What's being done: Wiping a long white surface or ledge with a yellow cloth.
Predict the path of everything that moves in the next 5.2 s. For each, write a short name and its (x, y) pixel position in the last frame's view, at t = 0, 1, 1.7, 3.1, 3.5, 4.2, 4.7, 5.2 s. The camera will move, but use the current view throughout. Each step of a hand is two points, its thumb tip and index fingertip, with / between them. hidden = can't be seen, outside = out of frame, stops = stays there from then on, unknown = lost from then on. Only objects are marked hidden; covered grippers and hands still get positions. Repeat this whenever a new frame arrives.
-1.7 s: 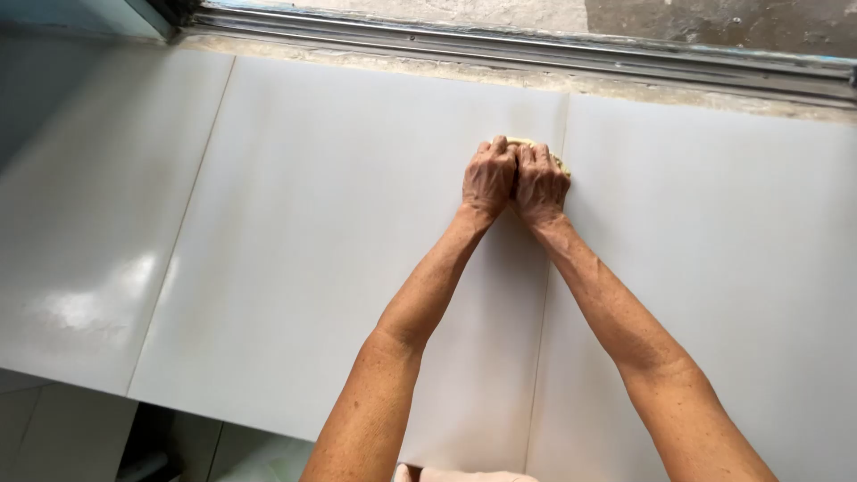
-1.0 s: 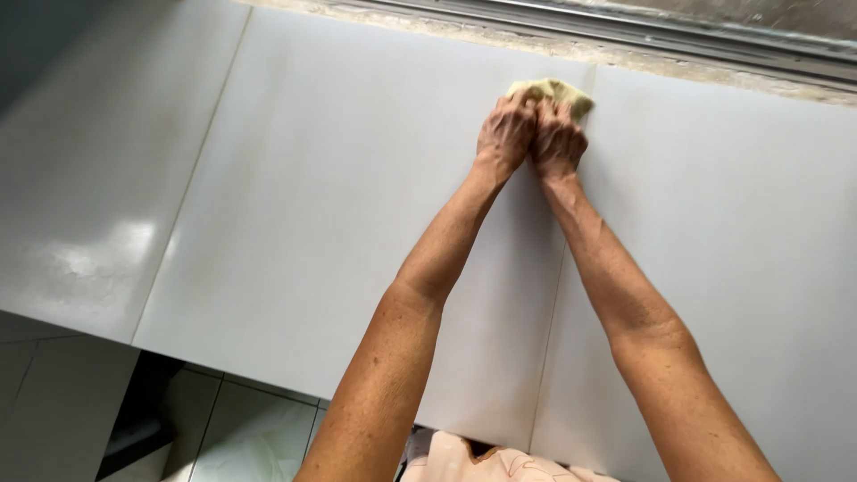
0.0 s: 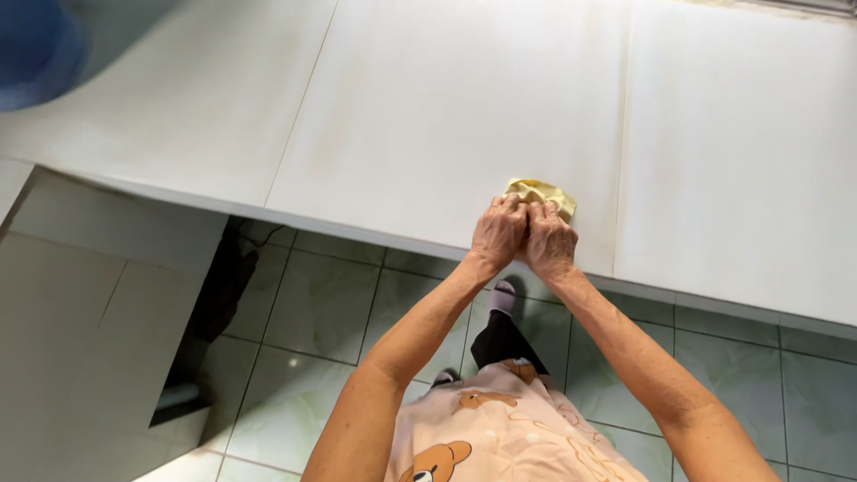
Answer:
yellow cloth: (538, 199) (472, 30) (434, 137) (773, 364) (777, 300) (715, 164) (673, 172) (636, 132)
left hand: (518, 218)/(520, 209) (453, 39)/(458, 31) (415, 163)/(421, 143) (770, 322)/(782, 325) (763, 274)/(767, 237) (678, 189)/(675, 159) (664, 204)/(656, 167) (606, 144)/(611, 130)
right hand: (522, 218)/(530, 205) (464, 30)/(464, 29) (423, 152)/(430, 149) outside/(850, 335) (846, 272)/(824, 271) (810, 174)/(801, 169) (670, 203)/(674, 178) (636, 132)/(632, 127)

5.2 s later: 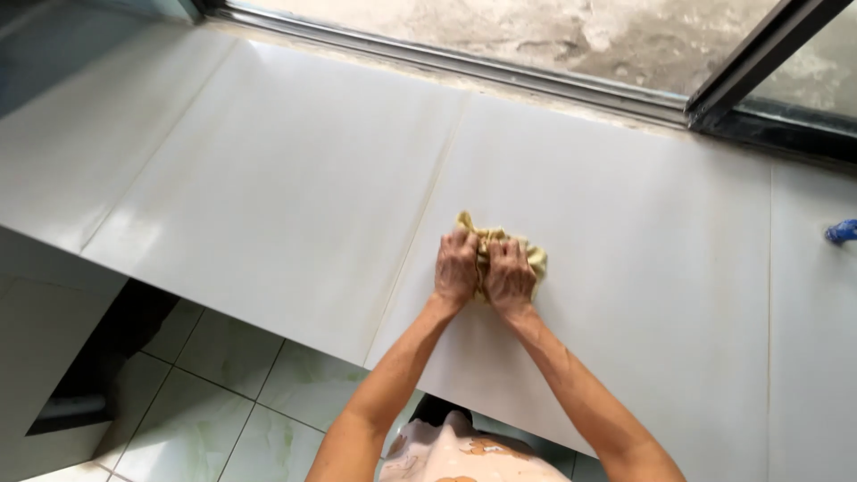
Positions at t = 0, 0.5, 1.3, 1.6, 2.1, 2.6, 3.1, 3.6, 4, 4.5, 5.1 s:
yellow cloth: (497, 250) (490, 144) (476, 110) (565, 127) (656, 145) (673, 177) (677, 311) (665, 374) (668, 303) (670, 181) (672, 172)
left hand: (472, 257)/(476, 244) (476, 142)/(476, 133) (474, 119)/(473, 105) (559, 131)/(563, 110) (652, 150)/(658, 133) (660, 200)/(668, 182) (667, 341)/(676, 317) (653, 409)/(659, 388) (658, 322)/(665, 300) (661, 193)/(670, 174) (662, 193)/(666, 177)
right hand: (493, 252)/(491, 247) (486, 143)/(484, 136) (491, 122)/(485, 111) (573, 139)/(569, 132) (667, 158)/(663, 153) (676, 204)/(679, 191) (684, 337)/(683, 327) (661, 401)/(672, 393) (665, 326)/(679, 317) (667, 194)/(676, 185) (679, 185)/(681, 181)

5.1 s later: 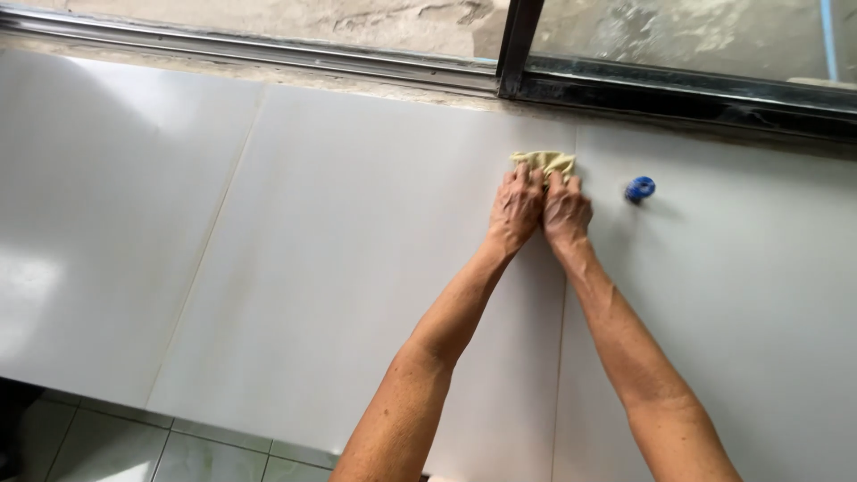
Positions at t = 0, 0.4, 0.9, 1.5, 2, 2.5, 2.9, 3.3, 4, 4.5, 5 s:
yellow cloth: (544, 167) (522, 273) (457, 427) (451, 479) (535, 476) (647, 425) (635, 331) (540, 411) (537, 294) (510, 315) (517, 304)
left hand: (535, 192)/(536, 175) (513, 307)/(517, 288) (445, 454)/(452, 440) outside (473, 461)/(482, 430) outside/(582, 422) (512, 364)/(528, 341) (469, 387)/(466, 359) (439, 297)/(431, 277) (427, 315)/(429, 293) (436, 286)/(425, 277)
right hand: (554, 179)/(557, 174) (529, 296)/(532, 286) (472, 444)/(475, 428) (477, 478)/(484, 449) (586, 419)/(587, 414) (728, 317)/(696, 288) (747, 304)/(749, 262) (622, 379)/(641, 359) (626, 305)/(654, 292) (597, 335)/(600, 328) (556, 351)/(561, 327)

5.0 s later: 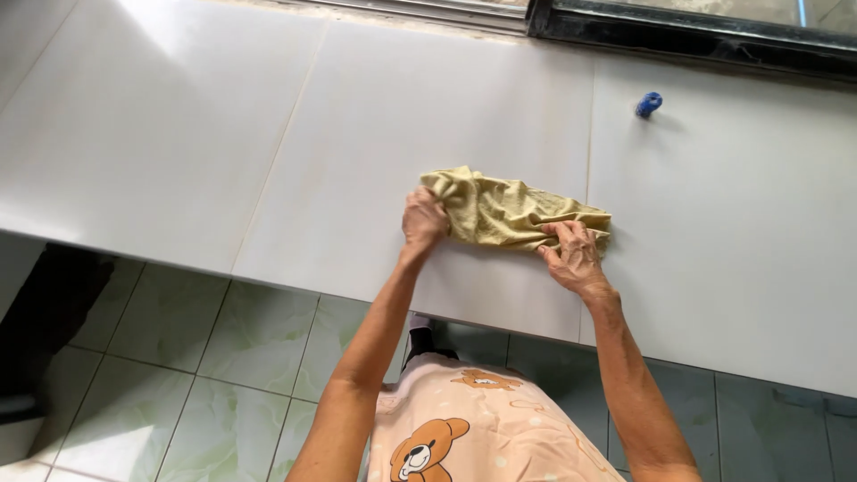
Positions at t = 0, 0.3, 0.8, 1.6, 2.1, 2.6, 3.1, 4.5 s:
yellow cloth: (509, 214) (554, 225) (537, 225) (509, 146) (530, 78) (516, 105) (481, 212) (476, 60)
left hand: (439, 201)/(430, 194) (546, 208)/(546, 187) (512, 227)/(515, 215) (489, 162)/(493, 145) (514, 72)/(518, 67) (498, 108)/(502, 105) (454, 232)/(462, 215) (468, 63)/(471, 55)
right hand: (541, 250)/(546, 231) (611, 223)/(609, 215) (534, 240)/(541, 224) (500, 157)/(499, 151) (527, 80)/(524, 68) (511, 120)/(507, 112) (466, 237)/(465, 224) (475, 56)/(477, 55)

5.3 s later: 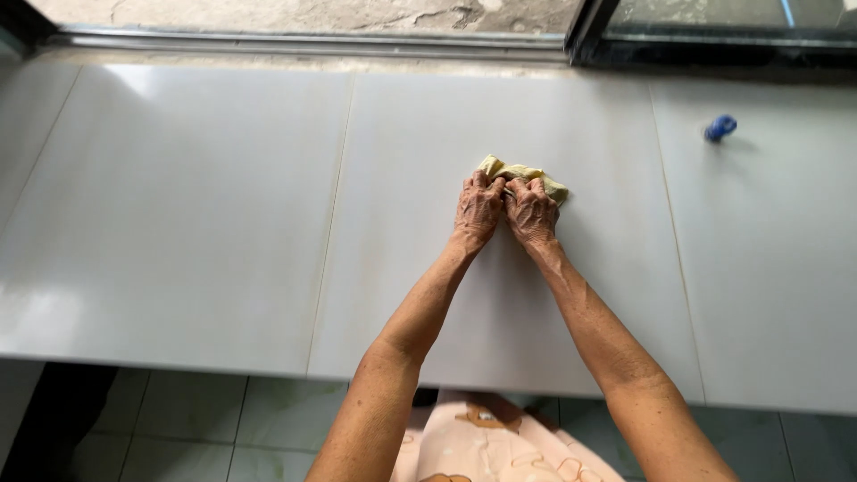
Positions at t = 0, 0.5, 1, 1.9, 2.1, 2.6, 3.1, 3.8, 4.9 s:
yellow cloth: (520, 182) (511, 304) (486, 246) (464, 106) (465, 114) (454, 206) (438, 297) (404, 129) (375, 153)
left hand: (497, 197)/(503, 182) (481, 325)/(488, 305) (460, 256)/(464, 237) (448, 109)/(449, 98) (441, 122)/(445, 108) (430, 217)/(436, 201) (412, 316)/(418, 298) (386, 137)/(389, 123) (359, 168)/(360, 153)
right hand: (508, 193)/(510, 183) (495, 328)/(497, 317) (470, 255)/(470, 247) (455, 104)/(457, 100) (457, 118)/(458, 112) (441, 214)/(443, 204) (422, 316)/(421, 303) (391, 131)/(392, 128) (364, 163)/(368, 157)

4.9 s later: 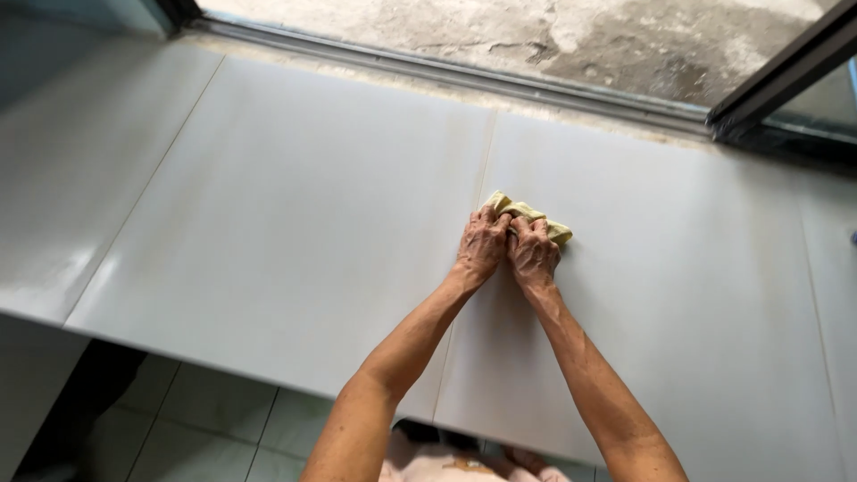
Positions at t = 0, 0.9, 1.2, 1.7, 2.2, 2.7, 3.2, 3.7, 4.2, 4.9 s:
yellow cloth: (525, 221) (517, 241) (525, 152) (506, 127) (459, 225) (523, 370) (797, 448) (814, 425) (757, 261) (750, 171)
left hand: (504, 234)/(508, 218) (487, 246)/(495, 228) (500, 153)/(507, 140) (483, 127)/(495, 114) (432, 231)/(442, 212) (491, 378)/(514, 368) (760, 443)/(785, 433) (767, 430)/(785, 414) (721, 270)/(731, 253) (720, 177)/(728, 164)
right hand: (511, 230)/(514, 224) (493, 244)/(496, 239) (509, 146)/(511, 146) (497, 127)/(495, 121) (446, 224)/(449, 215) (521, 396)/(514, 378) (786, 465)/(791, 458) (788, 436)/(795, 420) (738, 264)/(735, 260) (735, 173)/(733, 167)

